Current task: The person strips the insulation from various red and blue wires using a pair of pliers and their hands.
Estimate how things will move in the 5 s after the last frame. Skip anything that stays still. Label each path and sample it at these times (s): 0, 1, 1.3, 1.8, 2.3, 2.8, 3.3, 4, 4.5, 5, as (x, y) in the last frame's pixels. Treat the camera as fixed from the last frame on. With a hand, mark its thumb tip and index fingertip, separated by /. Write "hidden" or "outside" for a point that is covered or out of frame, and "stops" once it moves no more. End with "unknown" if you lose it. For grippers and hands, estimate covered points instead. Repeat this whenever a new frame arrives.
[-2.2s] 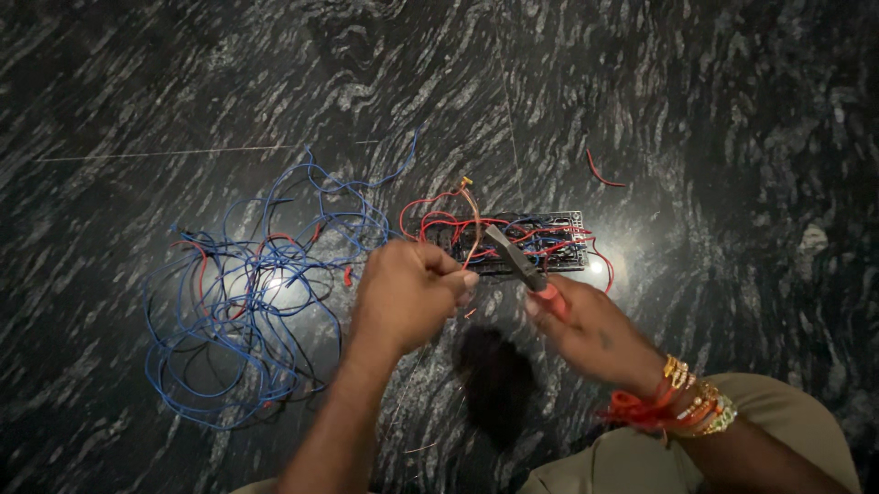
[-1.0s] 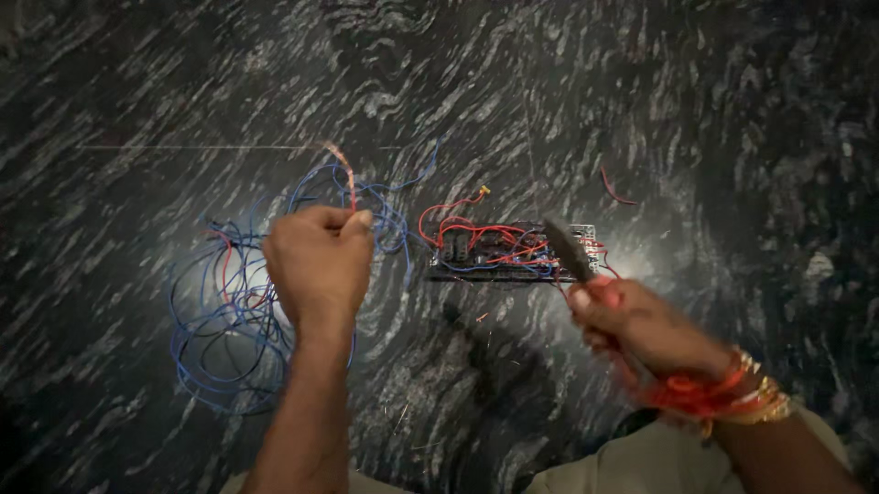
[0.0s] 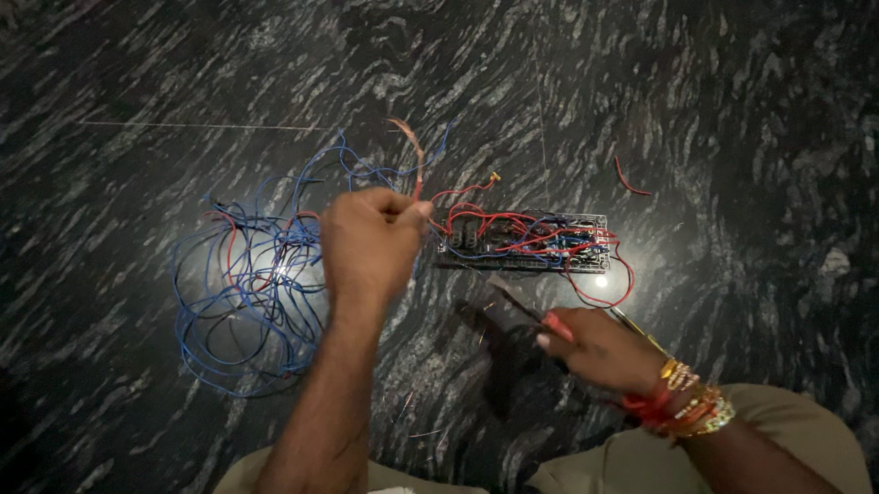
red-handled pliers: (547, 320) (562, 281) (565, 279) (560, 286) (562, 282) (614, 264) (565, 280) (567, 282) (572, 271) (697, 228)
short red wire with copper strands: (419, 187) (506, 243) (506, 244) (504, 247) (506, 249) (500, 258) (508, 261) (509, 264) (512, 268) (445, 241)
left hand: (427, 207)/(415, 212) (506, 267)/(489, 263) (504, 269)/(487, 265) (504, 271)/(485, 268) (506, 273)/(489, 268) (496, 280)/(482, 280) (505, 287)/(493, 283) (505, 288)/(493, 285) (513, 297)/(495, 286) (434, 262)/(414, 267)
right hand: (540, 336)/(562, 339) (553, 304)/(553, 303) (555, 303)/(556, 304) (549, 307)/(550, 313) (551, 301)/(545, 301) (606, 272)/(593, 278) (552, 299)/(555, 314) (556, 299)/(554, 304) (558, 285)/(560, 300) (669, 241)/(662, 236)

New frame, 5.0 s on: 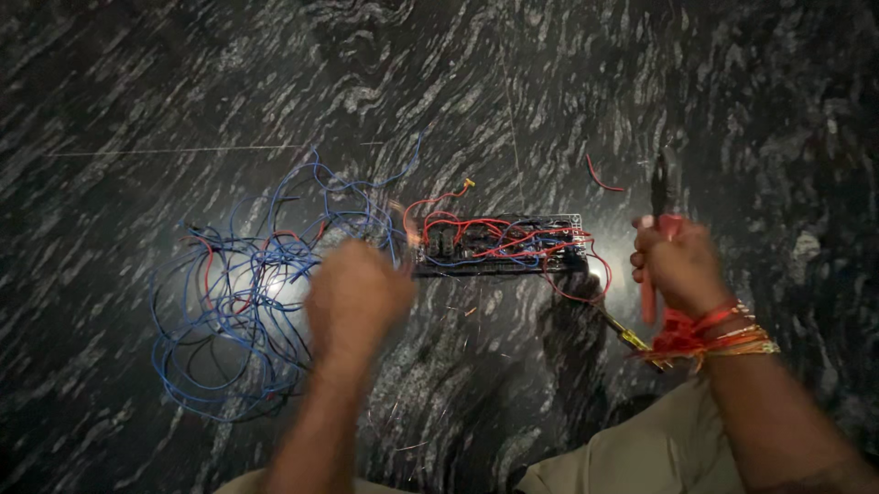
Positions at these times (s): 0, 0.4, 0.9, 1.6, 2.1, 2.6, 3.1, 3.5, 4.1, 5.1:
red-handled pliers: (661, 221) (543, 320) (538, 294) (529, 319) (534, 301) (529, 293) (529, 294) (529, 290) (533, 290) (583, 256)
short red wire with copper strands: (412, 251) (313, 212) (378, 219) (397, 227) (448, 250) (464, 268) (460, 268) (462, 267) (461, 264) (337, 203)
left hand: (401, 273)/(383, 279) (321, 234)/(304, 236) (381, 240)/(367, 241) (400, 251)/(389, 252) (442, 273)/(428, 268) (460, 288)/(449, 284) (457, 290)/(447, 287) (455, 290)/(446, 287) (458, 285)/(446, 286) (350, 225)/(335, 228)
right hand: (635, 235)/(628, 231) (538, 333)/(560, 336) (531, 314)/(546, 309) (527, 339)/(536, 331) (529, 324)/(549, 324) (517, 314)/(524, 318) (519, 314)/(537, 321) (521, 310)/(540, 318) (524, 309)/(530, 314) (573, 274)/(580, 287)

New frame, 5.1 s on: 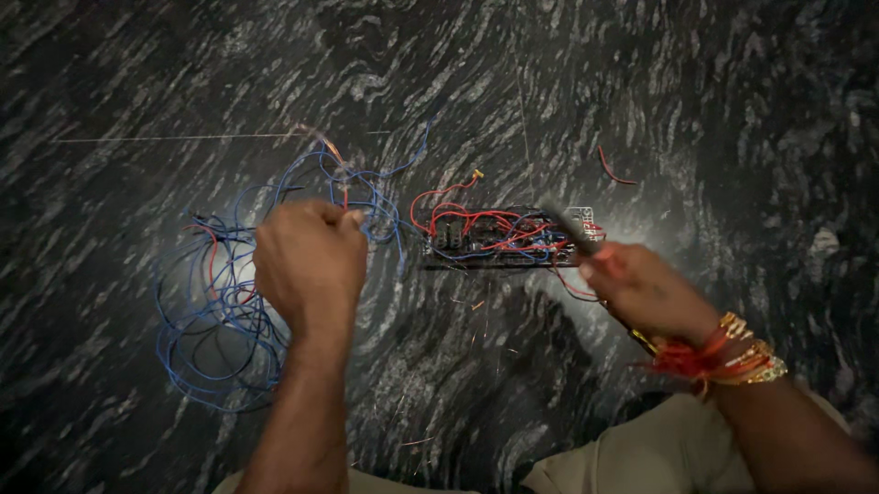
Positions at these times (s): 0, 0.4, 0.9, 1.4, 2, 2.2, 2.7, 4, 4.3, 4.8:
red-handled pliers: (593, 252) (538, 303) (540, 324) (539, 282) stops
short red wire with copper strands: (345, 196) (386, 200) (428, 221) (473, 253) (477, 255) (476, 256) (474, 257) (476, 258) stops
left hand: (358, 219)/(343, 222) (393, 216)/(378, 217) (430, 239)/(416, 237) (473, 272)/(460, 269) (476, 277)/(462, 278) (474, 277)/(460, 278) (472, 279)/(461, 277) (472, 281)/(461, 279) (477, 281)/(463, 278) (484, 285)/(470, 275)
right hand: (583, 271)/(590, 284) (534, 322)/(549, 318) (539, 347)/(544, 339) (528, 305)/(529, 311) (535, 297)/(544, 305) (532, 299)/(545, 307) (530, 296)/(545, 304) (529, 297)/(549, 309) (532, 298)/(546, 303) (530, 295)/(537, 295)

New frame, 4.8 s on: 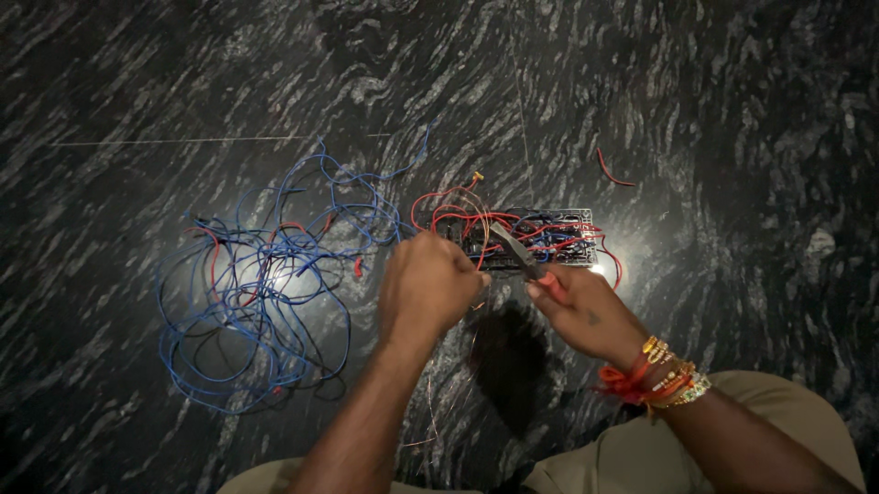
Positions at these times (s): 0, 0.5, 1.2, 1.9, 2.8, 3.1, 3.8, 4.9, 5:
red-handled pliers: (540, 274) (538, 274) (547, 262) (663, 203) (521, 258) (529, 258) (670, 194) (518, 327) (526, 318)
short red wire with copper strands: (482, 257) (483, 259) (488, 262) (391, 204) (463, 243) (466, 244) (384, 225) (437, 219) (440, 227)
left hand: (485, 281)/(471, 271) (487, 287)/(470, 280) (488, 290)/(474, 283) (399, 227)/(386, 238) (463, 266)/(448, 259) (469, 266)/(453, 262) (391, 256)/(379, 257) (440, 242)/(421, 236) (444, 246)/(427, 243)
right hand: (531, 291)/(538, 292) (527, 290)/(538, 301) (536, 277)/(544, 290) (648, 226)/(636, 216) (511, 275)/(526, 296) (513, 271)/(539, 287) (646, 201)/(637, 209) (520, 344)/(532, 338) (527, 339)/(534, 333)

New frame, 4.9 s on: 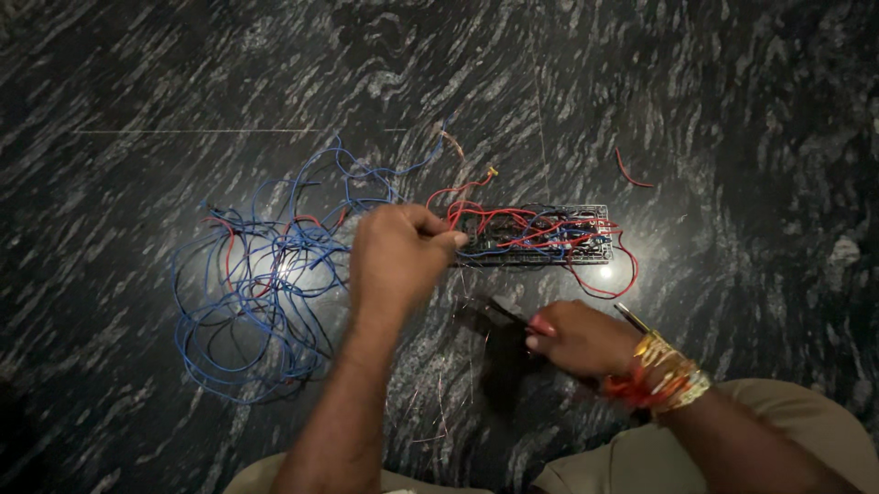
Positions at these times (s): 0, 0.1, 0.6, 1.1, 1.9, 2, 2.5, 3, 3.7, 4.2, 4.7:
red-handled pliers: (533, 325) (541, 316) (550, 268) (554, 264) (547, 263) (545, 267) (547, 265) (546, 266) (547, 265) (600, 233) (606, 236)
short red wire with copper strands: (457, 214) (460, 222) (485, 241) (486, 241) (483, 237) (480, 235) (479, 234) (477, 232) (476, 233) (499, 258) (370, 187)
left hand: (460, 236)/(441, 230) (464, 241)/(447, 238) (484, 263)/(468, 256) (485, 265)/(471, 260) (481, 259)/(463, 261) (479, 257)/(460, 259) (476, 255)/(461, 264) (476, 252)/(463, 260) (476, 252)/(463, 261) (493, 278)/(481, 284) (382, 202)/(374, 208)
right hand: (534, 342)/(547, 337) (542, 337)/(548, 332) (536, 285)/(555, 293) (542, 279)/(549, 281) (537, 278)/(550, 287) (532, 282)/(542, 289) (533, 281)/(542, 290) (533, 281)/(544, 295) (530, 279)/(539, 295) (582, 232)/(583, 251) (590, 247)/(614, 272)

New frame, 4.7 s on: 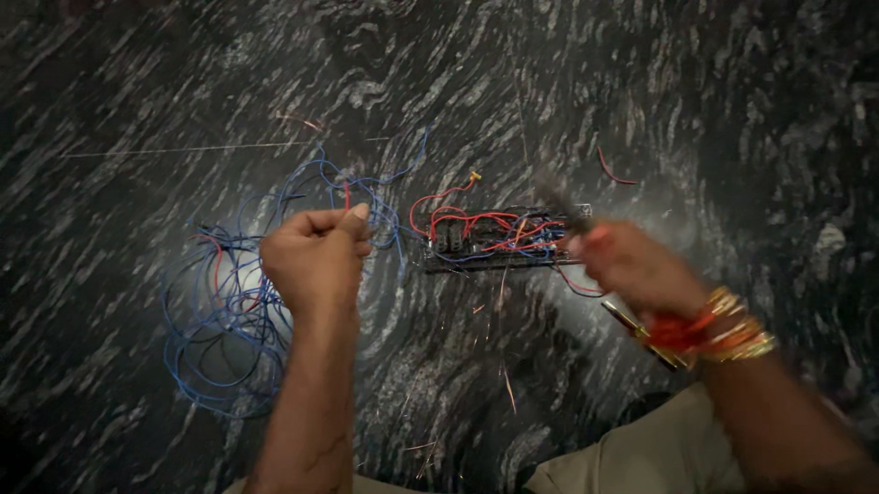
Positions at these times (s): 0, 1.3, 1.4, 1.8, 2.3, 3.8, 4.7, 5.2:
red-handled pliers: (588, 232) (538, 258) (537, 258) (541, 252) (651, 195) (527, 264) (586, 237) (517, 308)
short red wire with copper strands: (347, 195) (466, 241) (465, 241) (465, 240) (392, 221) (465, 250) (307, 199) (377, 186)
left hand: (360, 209)/(353, 216) (465, 261)/(447, 263) (465, 264)/(447, 264) (464, 264)/(447, 269) (410, 243)/(400, 254) (473, 268)/(457, 276) (324, 213)/(311, 224) (383, 198)/(375, 209)
right hand: (572, 244)/(597, 268) (525, 276)/(534, 269) (526, 277)/(523, 256) (522, 265)/(540, 275) (628, 195)/(629, 203) (518, 280)/(535, 280) (581, 252)/(574, 258) (525, 323)/(525, 318)

